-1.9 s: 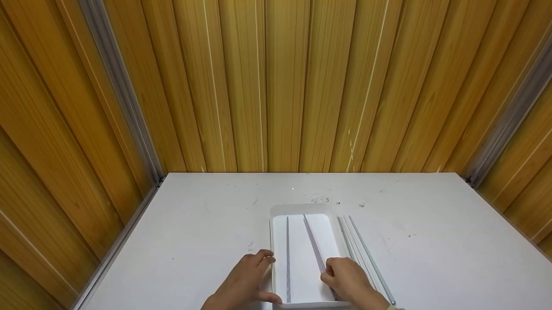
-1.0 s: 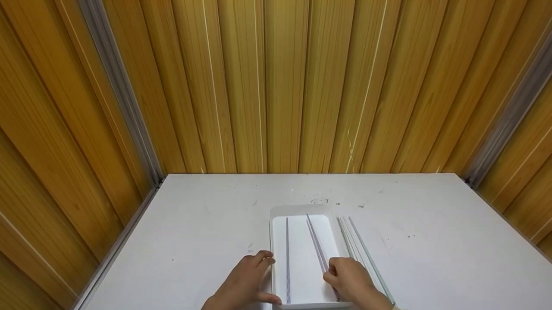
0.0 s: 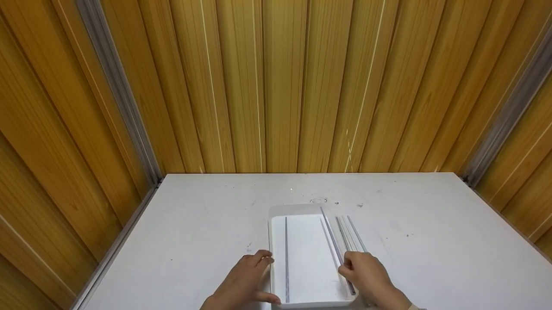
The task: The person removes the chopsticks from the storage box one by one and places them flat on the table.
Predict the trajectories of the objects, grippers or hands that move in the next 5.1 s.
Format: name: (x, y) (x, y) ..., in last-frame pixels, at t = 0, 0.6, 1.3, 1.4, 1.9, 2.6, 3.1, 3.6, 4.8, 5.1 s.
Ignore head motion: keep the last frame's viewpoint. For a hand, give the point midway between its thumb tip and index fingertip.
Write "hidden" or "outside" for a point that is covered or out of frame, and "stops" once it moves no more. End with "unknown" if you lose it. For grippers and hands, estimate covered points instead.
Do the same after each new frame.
purple chopstick: (337, 251) (345, 249) (358, 252) (360, 252) (371, 255) (381, 258) stops
right hand: (351, 275) (359, 274) (372, 275) (375, 275) (384, 279) (394, 280) (394, 282) (393, 284) (382, 271) (371, 268)

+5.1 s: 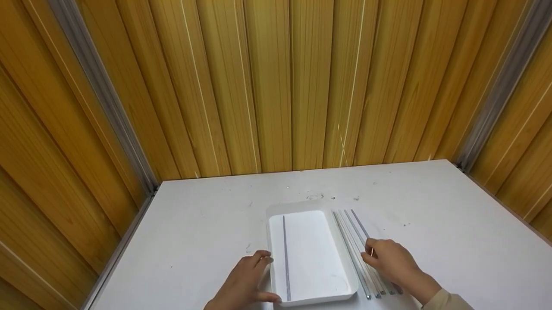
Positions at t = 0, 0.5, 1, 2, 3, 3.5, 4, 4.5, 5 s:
right hand: (369, 260) (351, 260) (333, 261) (306, 274) (294, 281) (293, 280) (294, 281) (295, 279) (297, 277)

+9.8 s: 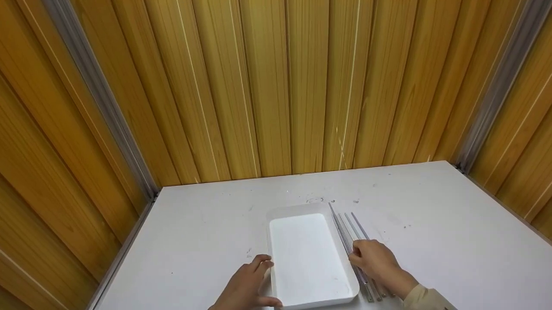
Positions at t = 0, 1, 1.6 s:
purple chopstick: (348, 245) (365, 246) (371, 247)
right hand: (359, 262) (374, 262) (381, 263)

